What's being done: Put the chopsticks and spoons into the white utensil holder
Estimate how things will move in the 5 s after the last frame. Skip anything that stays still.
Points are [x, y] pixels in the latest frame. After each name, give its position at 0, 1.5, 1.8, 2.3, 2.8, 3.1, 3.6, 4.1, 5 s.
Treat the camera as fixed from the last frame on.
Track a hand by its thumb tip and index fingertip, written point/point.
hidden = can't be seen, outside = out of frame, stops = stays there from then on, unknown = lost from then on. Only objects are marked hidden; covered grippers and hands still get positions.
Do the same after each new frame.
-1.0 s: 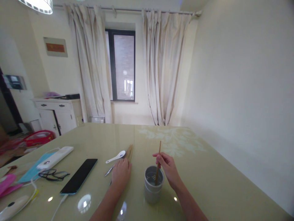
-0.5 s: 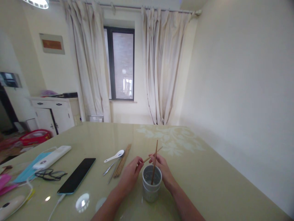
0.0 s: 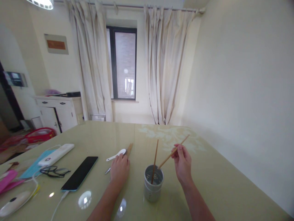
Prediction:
wooden chopstick: [174, 152] [156, 161] [156, 161] hidden hidden hidden hidden hidden hidden
wooden chopstick: hidden [175, 147] [171, 151] [156, 162] hidden hidden hidden hidden hidden
wooden chopstick: hidden hidden hidden [139, 157] [155, 156] [181, 149] [159, 159] [161, 162] [165, 168]
wooden chopstick: hidden hidden hidden hidden hidden hidden hidden [142, 157] [181, 151]
left hand: [127, 159]/[127, 160] [132, 156]/[135, 158] [126, 159]/[125, 159] [134, 160]/[136, 161] [145, 162]/[149, 162] [125, 157]/[126, 158] [126, 161]/[126, 163] [137, 161]/[139, 164] [121, 160]/[123, 160]
right hand: [179, 146]/[175, 147] [175, 145]/[172, 147] [176, 146]/[171, 144] [156, 155]/[154, 159] [157, 153]/[155, 157] [186, 145]/[183, 146] [159, 154]/[156, 150] [158, 153]/[156, 160] [189, 145]/[187, 140]

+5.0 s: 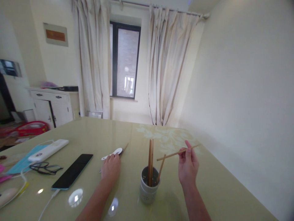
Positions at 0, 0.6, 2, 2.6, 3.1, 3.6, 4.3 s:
white ceramic spoon: [115, 153] [115, 153] [115, 153] [115, 153] [115, 153] [115, 152] [130, 147]
wooden chopstick: [178, 153] [162, 167] hidden hidden hidden hidden hidden
wooden chopstick: hidden [125, 157] [153, 162] hidden hidden hidden hidden
wooden chopstick: hidden hidden [118, 166] [138, 155] [181, 153] [158, 160] [157, 159]
left hand: [117, 159]/[118, 160] [120, 160]/[121, 161] [143, 152]/[143, 156] [133, 159]/[133, 162] [121, 152]/[122, 150] [112, 156]/[113, 155] [127, 149]/[128, 147]
right hand: [187, 148]/[185, 142] [170, 151]/[166, 150] [151, 158]/[148, 161] [151, 156]/[150, 165] [187, 148]/[183, 148] [157, 154]/[153, 153] [157, 154]/[151, 150]

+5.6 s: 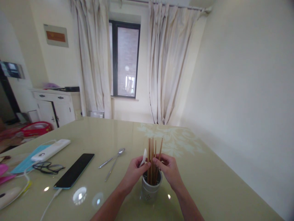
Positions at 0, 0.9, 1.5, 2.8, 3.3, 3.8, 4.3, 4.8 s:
white ceramic spoon: [144, 158] [146, 160] [144, 159] [141, 155] [155, 163] [154, 173] [150, 177] [150, 177]
large metal spoon: [111, 159] [111, 159] [111, 159] [111, 159] [111, 159] [118, 154] [122, 143] [155, 162]
left hand: [153, 163]/[154, 162] [154, 165]/[156, 164] [154, 165]/[155, 164] [140, 158]/[144, 153] [144, 168]/[149, 158] [115, 157]/[114, 155] [119, 149]/[120, 150] [140, 163]/[144, 160]
right hand: [152, 158]/[152, 160] [158, 153]/[153, 152] [154, 156]/[153, 154] [163, 156]/[160, 151] [163, 163]/[159, 161] [155, 163]/[154, 165] [159, 159]/[156, 157] [168, 156]/[165, 156]

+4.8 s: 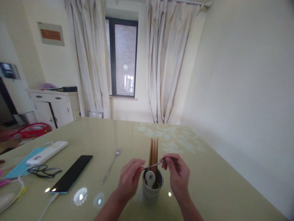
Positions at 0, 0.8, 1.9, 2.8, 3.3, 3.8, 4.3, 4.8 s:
white utensil holder: [152, 187] [152, 187] [152, 187] [152, 187] [152, 187] [149, 187] [169, 165] [174, 160]
white ceramic spoon: [150, 179] [150, 179] [150, 179] [150, 179] [150, 179] [148, 176] [168, 156] [174, 152]
large metal spoon: [155, 165] [160, 171] [161, 168] [161, 168] [161, 168] [159, 168] [176, 152] [181, 147]
slim metal spoon: [112, 165] [124, 147] [161, 146] [147, 155] [148, 161] [150, 158] [168, 144] [172, 141]
bunch of wooden chopsticks: [154, 157] [154, 157] [154, 157] [154, 157] [154, 157] [158, 157] [175, 143] [177, 139]
left hand: [139, 165]/[144, 161] [122, 150]/[123, 153] [158, 133]/[164, 134] [149, 140]/[148, 139] [148, 154]/[147, 153] [136, 150]/[140, 156] [141, 157]/[136, 166] [138, 156]/[133, 165]
right hand: [168, 157]/[166, 157] [165, 155]/[162, 163] [167, 153]/[168, 141] [147, 155]/[147, 141] [165, 163]/[159, 152] [147, 201]/[147, 163] [166, 168]/[168, 152] [171, 161]/[177, 149]

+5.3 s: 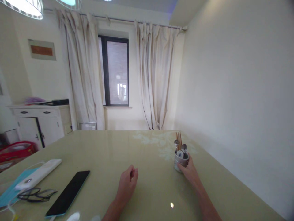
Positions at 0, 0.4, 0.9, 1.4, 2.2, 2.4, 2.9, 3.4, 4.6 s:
white utensil holder: [181, 161] [182, 162] [182, 163] [174, 164] [146, 181] [146, 182] [145, 186] stops
white ceramic spoon: [180, 155] [181, 155] [181, 155] [172, 157] [143, 171] [143, 174] [142, 177] stops
large metal spoon: [185, 148] [186, 148] [186, 149] [177, 149] [149, 162] [148, 163] [147, 166] stops
slim metal spoon: [176, 144] [178, 145] [177, 145] [168, 145] [143, 155] [141, 156] [139, 160] stops
bunch of wooden chopsticks: [179, 142] [181, 142] [181, 142] [172, 143] [147, 153] [145, 154] stops
left hand: [138, 168]/[133, 177] [140, 170]/[134, 179] [136, 168]/[133, 180] [130, 172]/[133, 162] [138, 167]/[143, 166] [139, 168]/[144, 167] [138, 169]/[143, 171] [137, 168]/[143, 169] [137, 169]/[138, 159]
right hand: [178, 162]/[185, 152] [176, 160]/[185, 154] [176, 156]/[190, 152] [168, 160]/[174, 157] [143, 189]/[145, 167] [143, 191]/[143, 168] [142, 199]/[142, 169] [142, 203]/[143, 170] [142, 193]/[145, 173]

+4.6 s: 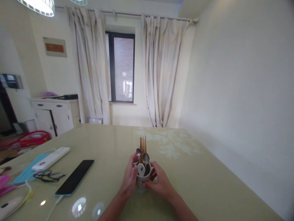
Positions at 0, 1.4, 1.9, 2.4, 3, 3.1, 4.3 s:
white utensil holder: [143, 178] [138, 177] [137, 177] [137, 177] [136, 176] [136, 177] [136, 173]
white ceramic spoon: [141, 170] [135, 168] [134, 168] [133, 169] [133, 167] [133, 167] [133, 164]
large metal spoon: [146, 160] [139, 158] [137, 159] [136, 159] [137, 158] [137, 157] [138, 155]
slim metal spoon: [139, 153] [132, 155] [134, 152] [133, 152] [136, 154] [136, 153] [142, 152]
wooden chopstick: hidden [133, 144] [114, 170] [125, 174] stops
bunch of wooden chopsticks: [143, 150] [139, 152] [139, 153] [139, 153] [143, 154] [144, 154] [116, 154]
left hand: [136, 163]/[139, 153] [133, 121]/[136, 124] [124, 139]/[123, 140] unknown
right hand: [141, 186]/[145, 167] [137, 186]/[138, 166] [137, 184]/[137, 168] [135, 184]/[136, 166] [135, 182]/[136, 165] [135, 183]/[136, 165] [135, 179]/[136, 163]

